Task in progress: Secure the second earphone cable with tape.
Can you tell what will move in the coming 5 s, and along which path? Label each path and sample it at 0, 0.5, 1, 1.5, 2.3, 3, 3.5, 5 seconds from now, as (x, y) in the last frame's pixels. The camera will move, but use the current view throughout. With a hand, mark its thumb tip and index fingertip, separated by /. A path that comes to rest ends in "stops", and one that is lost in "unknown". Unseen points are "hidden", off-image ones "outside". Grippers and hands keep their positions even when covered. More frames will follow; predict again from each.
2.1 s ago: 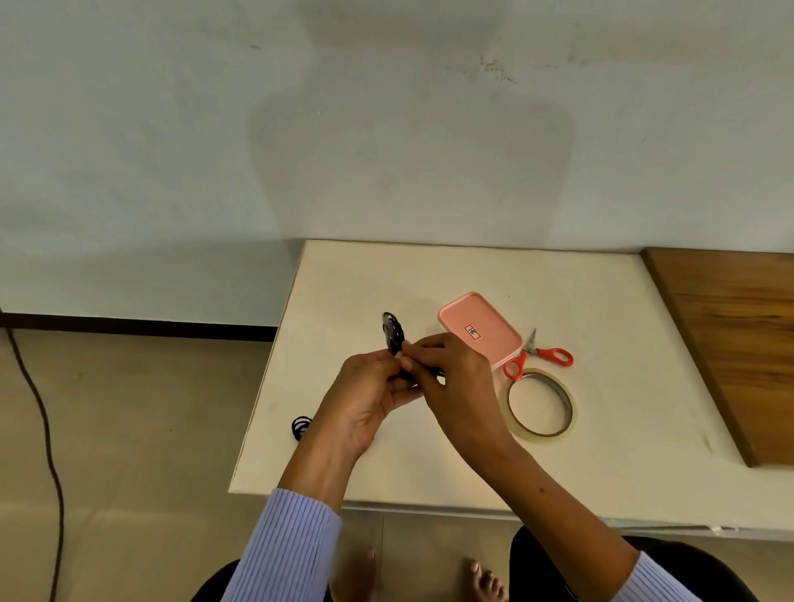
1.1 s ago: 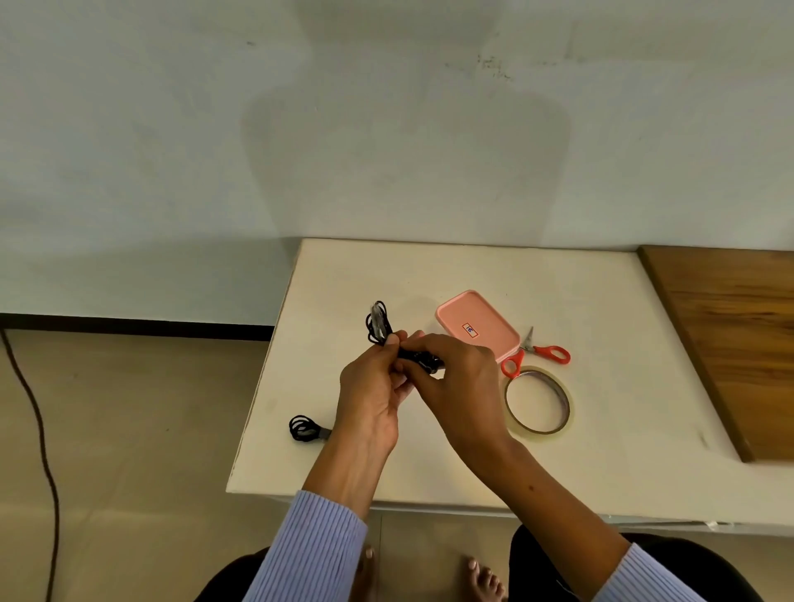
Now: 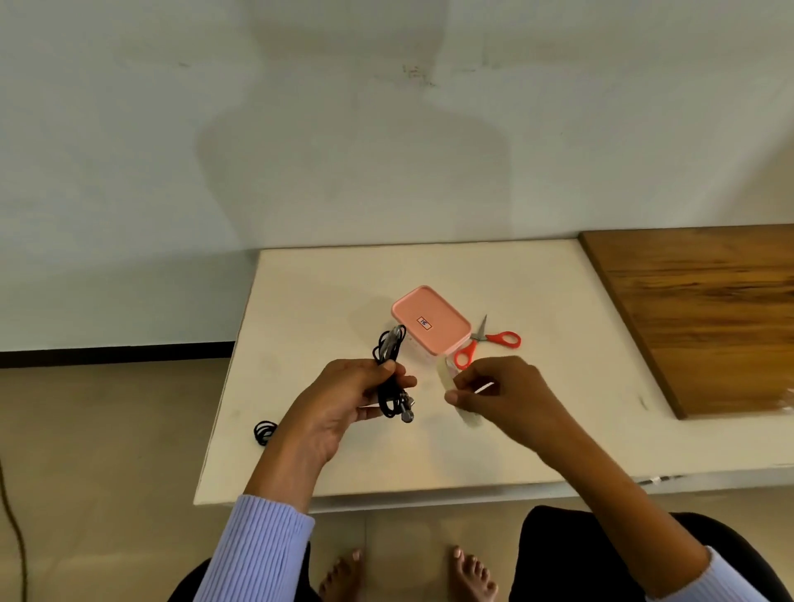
black coiled earphones: (390, 372) (371, 346) (329, 339) (344, 338) (338, 334) (337, 332) (358, 340) (330, 330)
roll of clear tape: (460, 391) (414, 346) (387, 341) (392, 343) (381, 340) (385, 342) (396, 341) (372, 350)
left hand: (395, 366)/(406, 374) (374, 340)/(387, 343) (339, 331)/(346, 330) (350, 332)/(364, 333) (342, 328)/(360, 328) (343, 324)/(354, 324) (361, 331)/(378, 334) (337, 323)/(349, 324)
right hand: (443, 390)/(452, 387) (407, 384)/(403, 368) (416, 382)/(411, 340) (370, 377)/(384, 368) (383, 367)/(382, 364) (400, 362)/(384, 366) (403, 353)/(395, 360) (396, 362)/(367, 362)

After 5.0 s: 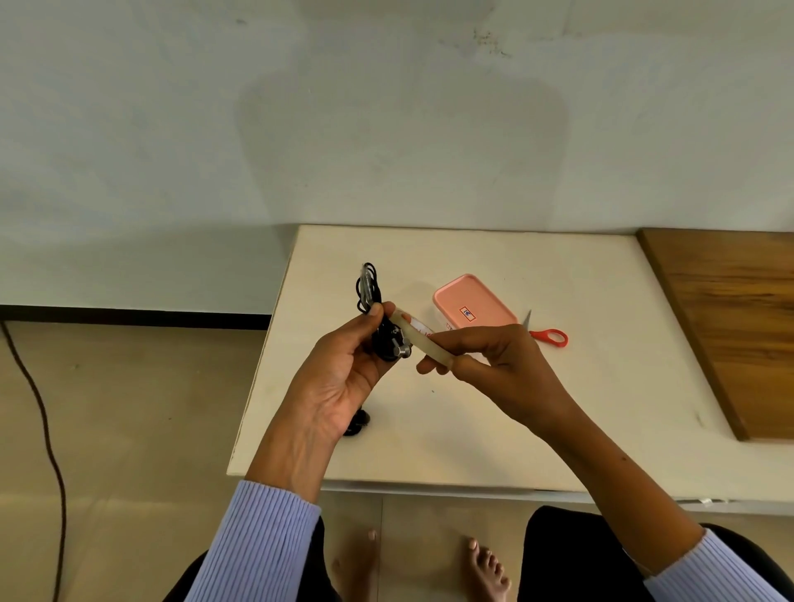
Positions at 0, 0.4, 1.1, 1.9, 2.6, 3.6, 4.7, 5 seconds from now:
black coiled earphones: (378, 315) (373, 315) (379, 318) (401, 330) (387, 319) (388, 320) (373, 311) (438, 333)
roll of clear tape: (424, 340) (420, 342) (421, 340) (437, 344) (429, 342) (429, 345) (420, 321) (440, 309)
left hand: (385, 308)/(399, 311) (378, 307)/(391, 309) (385, 313)/(400, 312) (405, 322)/(422, 325) (392, 313)/(404, 315) (392, 313)/(408, 316) (377, 306)/(388, 299) (439, 326)/(459, 318)
right hand: (445, 355)/(416, 352) (446, 353)/(411, 337) (436, 346)/(427, 362) (424, 347)/(421, 353) (449, 349)/(418, 347) (437, 354)/(415, 342) (452, 325)/(467, 315) (471, 314)/(465, 307)

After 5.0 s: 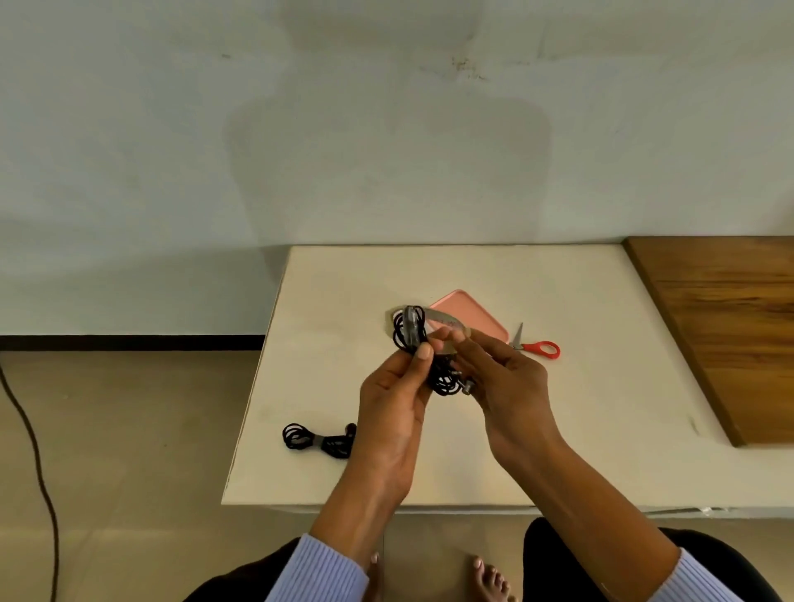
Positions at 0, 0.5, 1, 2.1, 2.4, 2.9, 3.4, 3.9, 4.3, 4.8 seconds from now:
black coiled earphones: (428, 353) (390, 347) (377, 349) (396, 347) (391, 343) (391, 343) (383, 357) (399, 354) (399, 355) (382, 348)
roll of clear tape: (429, 329) (424, 353) (405, 367) (418, 378) (412, 377) (420, 356) (450, 343) (433, 382) (433, 380) (417, 381)
left hand: (429, 346)/(448, 337) (390, 342)/(408, 342) (380, 343)/(394, 342) (404, 334)/(415, 331) (396, 333)/(407, 326) (400, 333)/(408, 326) (389, 351)/(403, 350) (404, 347)/(414, 344) (409, 345)/(418, 345) (391, 342)/(399, 335)
right hand: (460, 333)/(454, 325) (436, 349)/(436, 340) (408, 376)/(410, 378) (431, 360)/(409, 372) (427, 363)/(404, 369) (428, 340)/(446, 374) (456, 333)/(435, 351) (440, 362)/(414, 383) (440, 358)/(419, 383) (431, 373)/(401, 370)

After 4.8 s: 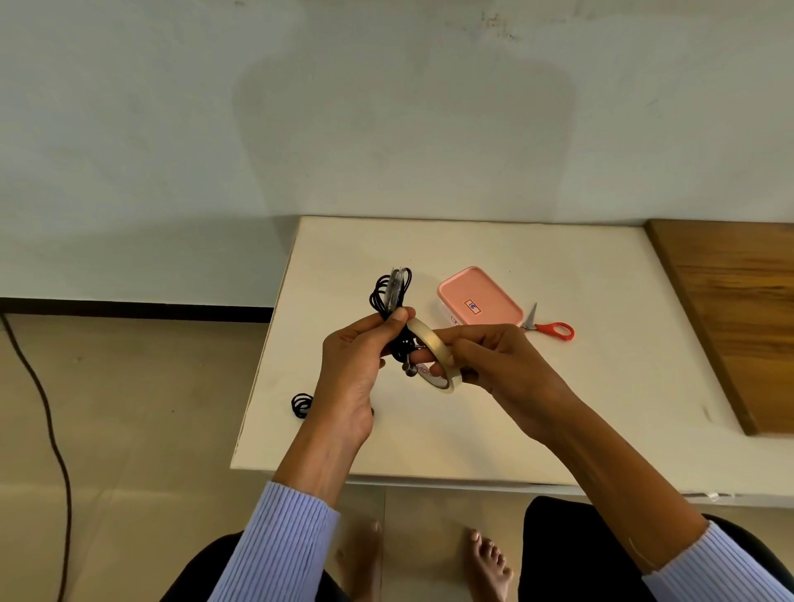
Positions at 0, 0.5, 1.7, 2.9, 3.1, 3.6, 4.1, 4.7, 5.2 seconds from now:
black coiled earphones: (397, 320) (406, 321) (417, 322) (400, 325) (397, 324) (393, 320) (392, 316) (383, 315) (378, 316)
roll of clear tape: (432, 355) (441, 357) (449, 322) (435, 358) (431, 357) (427, 356) (426, 352) (410, 354) (407, 354)
left hand: (407, 314)/(414, 308) (417, 315)/(423, 310) (427, 318)/(436, 312) (409, 316)/(418, 314) (406, 316)/(414, 313) (403, 315)/(410, 311) (401, 311)/(407, 308) (393, 307)/(396, 303) (388, 309)/(388, 306)
right hand: (446, 348)/(416, 343) (452, 334)/(427, 350) (469, 316)/(461, 319) (450, 339)/(426, 334) (450, 342)/(424, 335) (444, 346)/(419, 335) (445, 346)/(420, 331) (427, 369)/(416, 335) (417, 372)/(419, 342)

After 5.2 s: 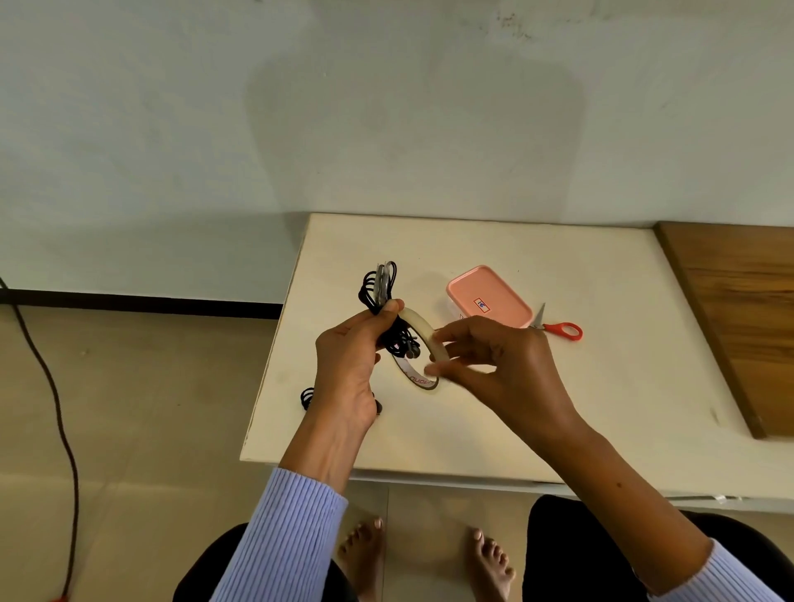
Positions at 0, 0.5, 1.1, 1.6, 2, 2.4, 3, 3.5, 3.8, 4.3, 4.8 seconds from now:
black coiled earphones: (390, 312) (386, 316) (387, 317) (384, 316) (390, 319) (369, 314) (442, 342) (426, 321) (428, 321) (434, 309) (447, 311)
roll of clear tape: (418, 350) (414, 352) (413, 354) (413, 356) (411, 359) (406, 347) (457, 372) (464, 360) (472, 380) (484, 377) (479, 379)
left hand: (400, 305)/(399, 303) (395, 310)/(393, 309) (397, 310)/(394, 310) (393, 309)/(393, 308) (400, 314)/(398, 315) (383, 308)/(385, 309) (448, 344)/(464, 340) (438, 317)/(454, 319) (435, 318)/(455, 324) (441, 303)/(458, 311) (456, 309)/(470, 311)
right hand: (429, 367)/(430, 338) (431, 352)/(432, 342) (427, 352)/(431, 341) (437, 356)/(430, 334) (441, 352)/(429, 353) (446, 357)/(440, 356) (466, 330)/(462, 326) (485, 324)/(453, 296) (453, 343)/(444, 325) (448, 351)/(440, 338) (473, 391)/(467, 384)

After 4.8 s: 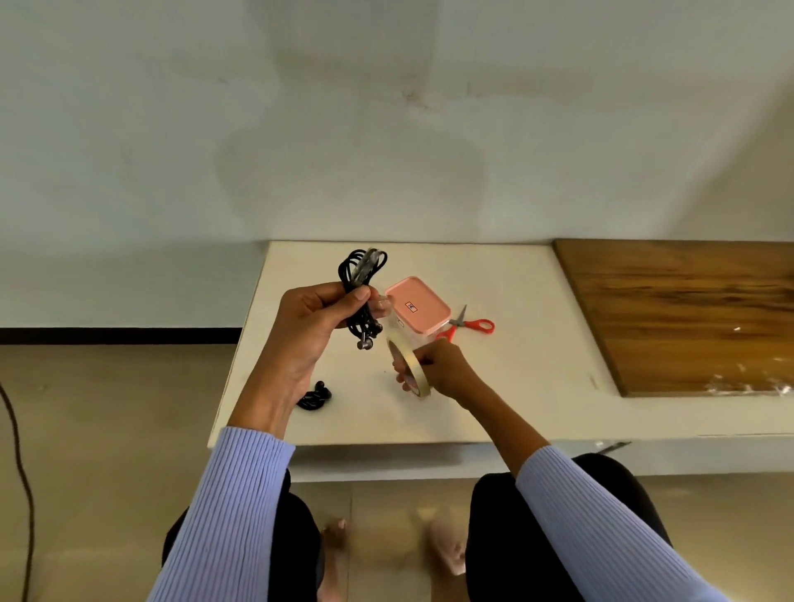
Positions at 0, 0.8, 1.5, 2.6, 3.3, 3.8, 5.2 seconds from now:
black coiled earphones: (361, 295) (390, 303) (385, 298) (378, 293) (373, 289) (380, 290) (344, 281)
roll of clear tape: (408, 364) (404, 373) (407, 373) (391, 363) (394, 364) (391, 364) (457, 353)
red-handled scissors: (460, 324) (456, 330) (465, 359) (461, 362) (415, 365) (407, 348) (492, 345)
left hand: (366, 293)/(378, 296) (396, 301)/(408, 300) (390, 297)/(401, 296) (383, 291)/(394, 290) (379, 287)/(389, 286) (384, 288)/(398, 289) (350, 280)/(359, 278)
right hand: (403, 373)/(400, 369) (455, 347)/(469, 334) (495, 362)/(492, 356) (457, 364)/(468, 360) (429, 351)/(387, 375) (428, 332)/(379, 356) (468, 357)/(499, 347)

